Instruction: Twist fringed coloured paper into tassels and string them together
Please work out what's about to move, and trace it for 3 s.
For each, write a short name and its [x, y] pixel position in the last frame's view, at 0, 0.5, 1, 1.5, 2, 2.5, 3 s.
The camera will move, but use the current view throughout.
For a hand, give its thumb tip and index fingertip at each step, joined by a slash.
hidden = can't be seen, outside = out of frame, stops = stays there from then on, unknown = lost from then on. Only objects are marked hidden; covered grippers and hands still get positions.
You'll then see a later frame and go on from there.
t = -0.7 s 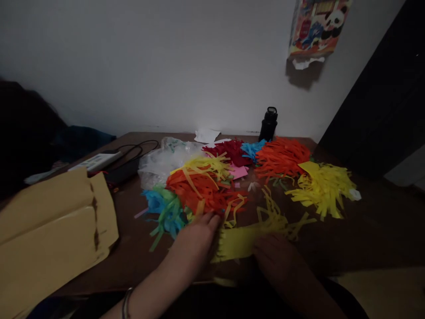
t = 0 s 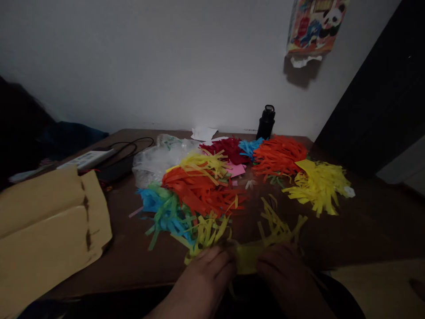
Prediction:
yellow fringed paper tassel: [246, 258] [237, 256] [246, 254] [232, 258] [240, 259] [238, 264] [239, 271]
left hand: [229, 275]/[239, 276] [209, 258]/[219, 258] [238, 278]/[241, 285] [213, 265]/[221, 274] [217, 255]/[220, 267] [220, 276]/[230, 275] [218, 269]/[225, 276]
right hand: [266, 269]/[256, 269] [260, 243]/[254, 249] [262, 244]/[254, 246] [247, 260]/[240, 265] [267, 253]/[260, 260] [256, 269]/[246, 270] [261, 262]/[257, 270]

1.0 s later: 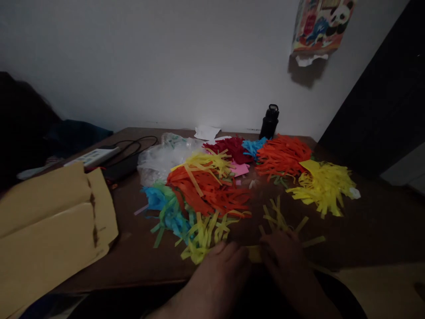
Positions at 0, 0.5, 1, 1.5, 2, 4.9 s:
yellow fringed paper tassel: [251, 253] [237, 257] [245, 259] [243, 263] [244, 270] [223, 274]
left hand: [243, 277]/[246, 284] [218, 264]/[226, 272] [221, 254]/[224, 265] [224, 274]/[235, 274] [223, 267]/[230, 274] [212, 278]/[217, 276]
right hand: [266, 244]/[259, 246] [252, 259]/[245, 264] [272, 253]/[265, 259] [261, 269]/[251, 269] [266, 261]/[262, 269] unknown

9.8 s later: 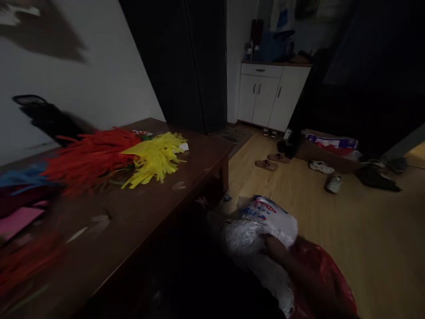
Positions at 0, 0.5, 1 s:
right hand: [259, 245]/[260, 240] [258, 239]/[258, 238] [263, 230]/[265, 235]

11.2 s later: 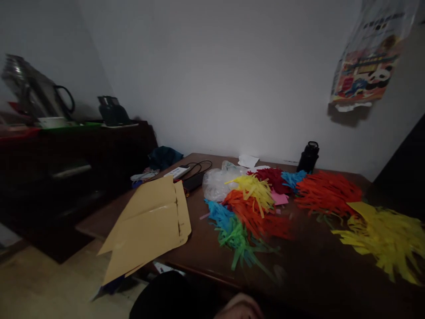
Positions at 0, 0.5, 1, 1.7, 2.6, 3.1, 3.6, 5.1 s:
yellow fringed paper tassel: [255, 190] [255, 190] [255, 190] [255, 190] [255, 190] [255, 190] [261, 200] [269, 271]
green fringed paper tassel: [242, 244] [242, 244] [238, 242] [238, 273] [238, 260] [243, 261] [243, 261] [236, 255]

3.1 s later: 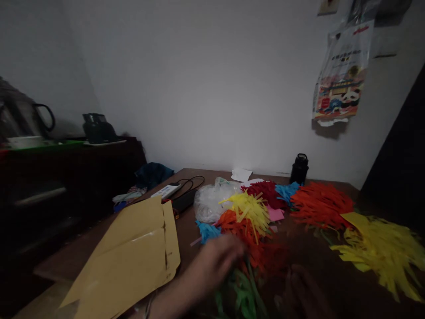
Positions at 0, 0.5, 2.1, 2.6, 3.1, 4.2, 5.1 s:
yellow fringed paper tassel: [250, 210] [258, 221] [272, 307] [256, 310] hidden hidden hidden
green fringed paper tassel: [239, 294] [239, 294] [234, 287] [247, 304] stops
orange fringed paper: [258, 248] [258, 248] [258, 248] [258, 248] [276, 258] [284, 283] [284, 283]
dark red fringed paper: hidden hidden hidden hidden [250, 226] [253, 240] [253, 243]
pink fringed paper: hidden hidden hidden hidden [239, 213] [239, 213] [243, 203]
left hand: [241, 245]/[246, 255] [247, 227]/[260, 220] outside [251, 301]/[262, 295] [269, 268]/[284, 258] [232, 205]/[235, 214] [239, 188]/[237, 187]

